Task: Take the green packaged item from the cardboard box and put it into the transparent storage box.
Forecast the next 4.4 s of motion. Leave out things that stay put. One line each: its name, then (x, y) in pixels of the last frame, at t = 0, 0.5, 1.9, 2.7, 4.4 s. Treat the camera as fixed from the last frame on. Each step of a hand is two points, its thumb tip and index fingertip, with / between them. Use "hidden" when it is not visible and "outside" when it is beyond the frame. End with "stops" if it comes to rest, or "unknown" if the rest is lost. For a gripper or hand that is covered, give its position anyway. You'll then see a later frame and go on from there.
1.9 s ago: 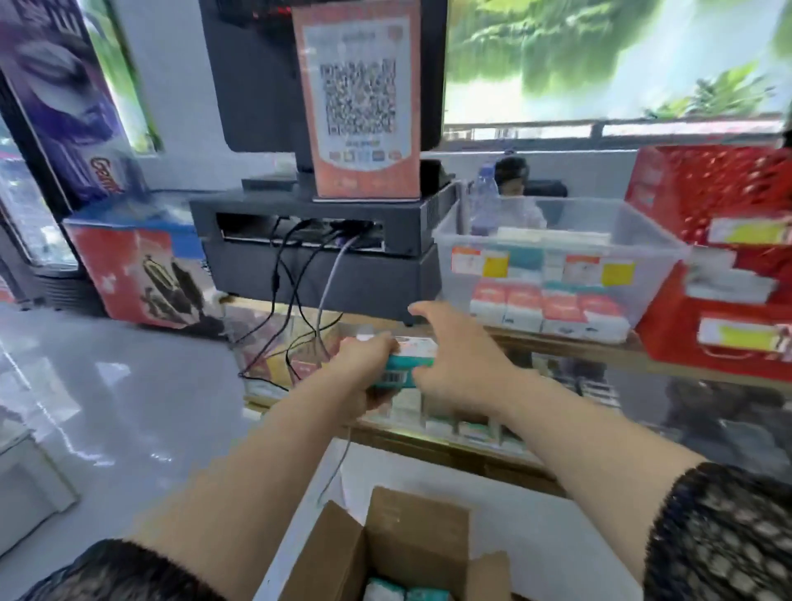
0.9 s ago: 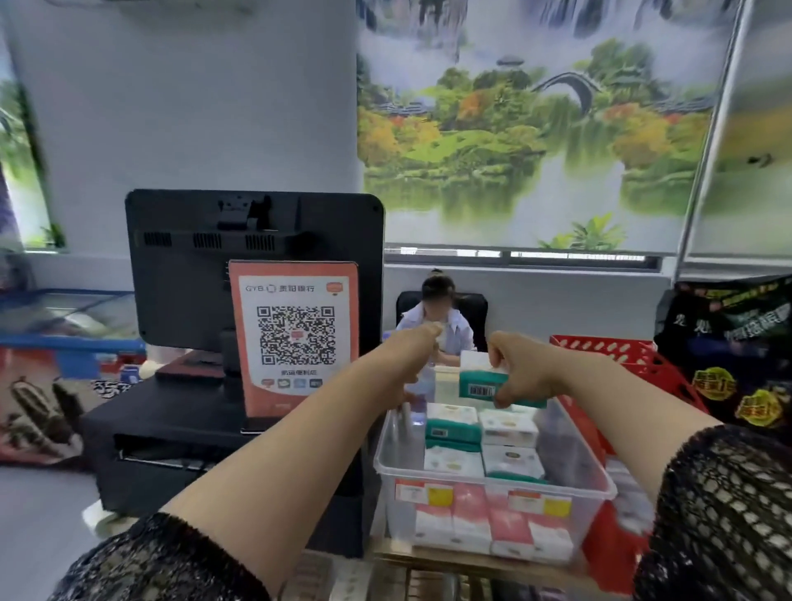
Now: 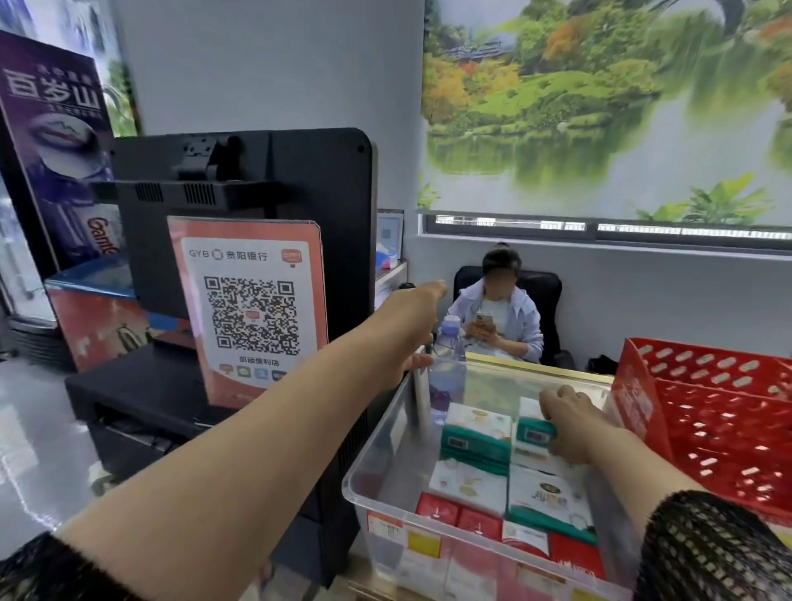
left hand: (442, 284)/(432, 299) (428, 302)/(421, 311) (431, 310)/(424, 321) (285, 511)/(306, 508) outside
right hand: (549, 434)/(541, 407) (552, 441)/(529, 401) (516, 431)/(503, 365) (313, 477)/(322, 448) outside

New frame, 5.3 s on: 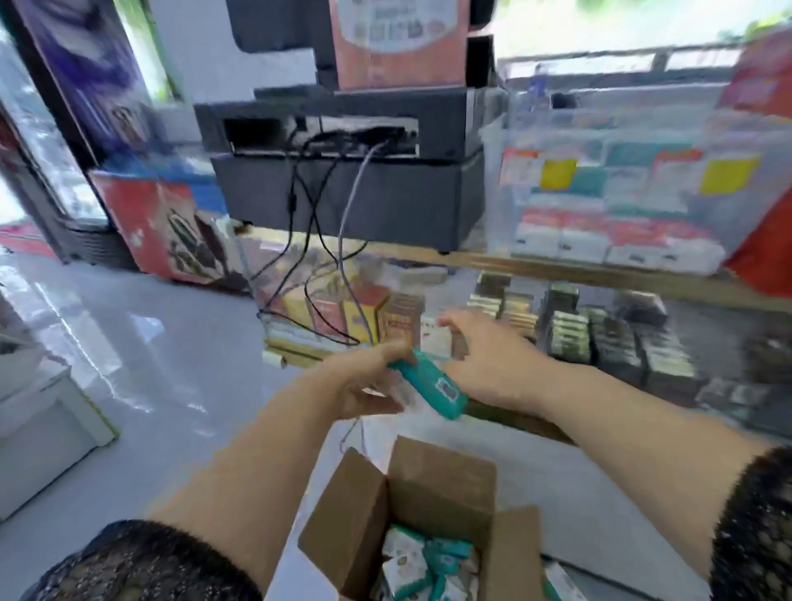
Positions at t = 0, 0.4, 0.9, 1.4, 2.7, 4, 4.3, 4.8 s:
green and white tissue pack: (427, 384) (499, 51) outside (570, 108) (556, 159) hidden hidden hidden
left hand: (415, 357)/(408, 367) (448, 44)/outside outside outside outside (438, 406)/(438, 416) (433, 520)/(423, 526) outside/(460, 584)
right hand: (433, 360)/(431, 319) outside outside (582, 109)/(578, 73) (562, 149)/(565, 116) (461, 369)/(453, 399) (445, 482)/(438, 503) (453, 522)/(449, 538)

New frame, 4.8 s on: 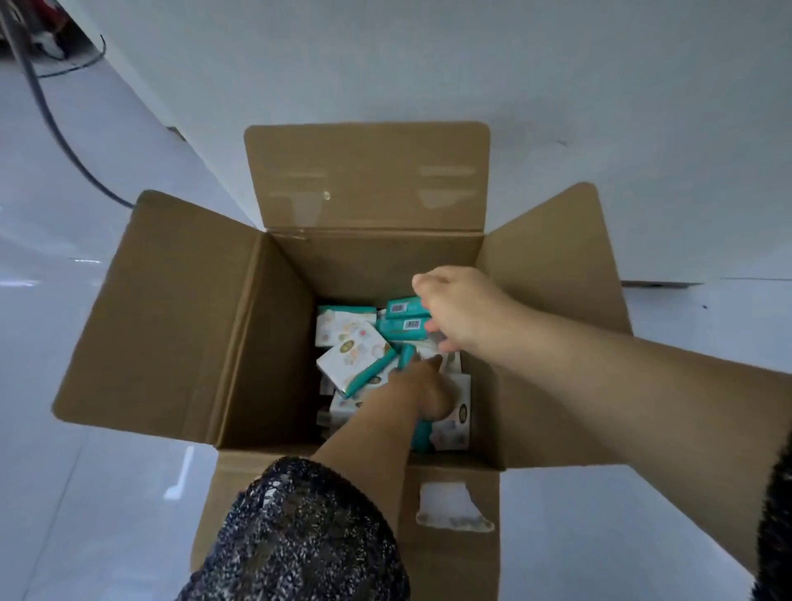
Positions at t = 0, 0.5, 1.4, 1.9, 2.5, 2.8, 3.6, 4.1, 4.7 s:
left hand: (444, 392)/(437, 352) (435, 361)/(412, 316) unknown
right hand: (412, 272)/(411, 301) (407, 247)/(410, 279) unknown

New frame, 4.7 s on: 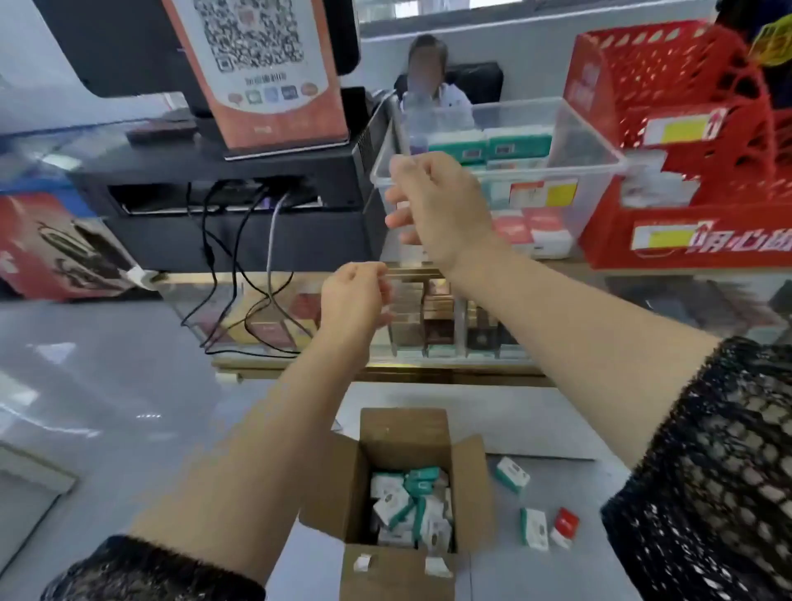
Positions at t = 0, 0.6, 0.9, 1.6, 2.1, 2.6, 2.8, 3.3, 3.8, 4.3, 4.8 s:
green and white tissue pack: (394, 507) (394, 507) (394, 507) (400, 504) (391, 481) (391, 345) (424, 184) outside (522, 105) (515, 167) (509, 174)
left hand: (375, 271)/(390, 268) (382, 470)/(387, 478) (387, 491)/(384, 496) (399, 498)/(388, 508) (381, 481)/(385, 471) (371, 327)/(384, 310) (402, 179)/(381, 124) outside outside outside/(429, 3) outside/(441, 22)
right hand: (392, 163)/(395, 187) (411, 451)/(410, 454) (408, 469)/(413, 465) (410, 469)/(415, 470) (396, 476)/(397, 439) (398, 347)/(381, 253) (439, 214)/(416, 83) (497, 27)/outside (518, 136)/(520, 100) (528, 175)/(512, 156) (513, 189)/(504, 160)

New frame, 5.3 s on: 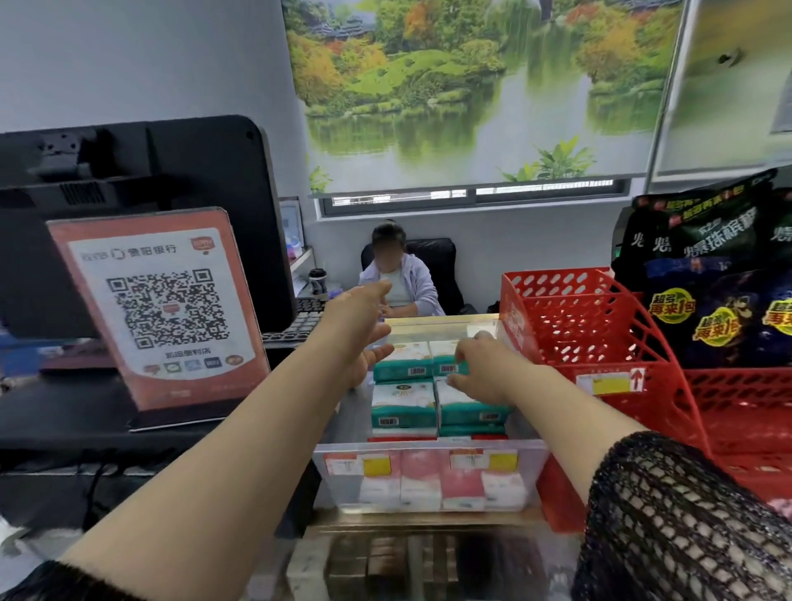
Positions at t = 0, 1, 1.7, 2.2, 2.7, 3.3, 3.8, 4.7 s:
green and white tissue pack: hidden hidden hidden outside outside outside outside (229, 522)
left hand: (388, 283)/(381, 290) outside outside outside outside outside outside (224, 506)/(264, 430)
right hand: (444, 374)/(454, 348) outside/(380, 572) outside outside outside outside outside outside/(237, 383)

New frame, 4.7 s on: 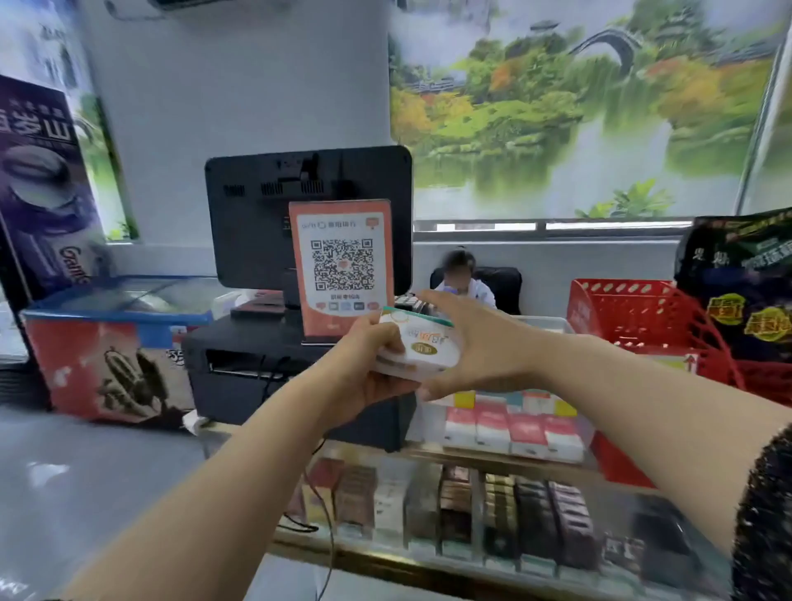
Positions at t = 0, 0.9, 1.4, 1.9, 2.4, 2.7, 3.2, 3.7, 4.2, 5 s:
green and white tissue pack: (417, 343) (480, 342) (476, 355) (483, 357) (483, 357) (483, 357) hidden hidden hidden hidden
left hand: (403, 349)/(417, 324) (452, 225)/(453, 236) (459, 238)/(455, 247) (460, 244)/(456, 256) (472, 263)/(474, 277) (455, 305)/(465, 316) (410, 560)/(423, 571) outside outside outside
right hand: (415, 390)/(412, 286) (485, 357)/(481, 327) (482, 367)/(475, 344) (468, 321)/(477, 304) (504, 252)/(489, 270) (511, 273)/(489, 290) (469, 537)/(457, 554) outside outside outside

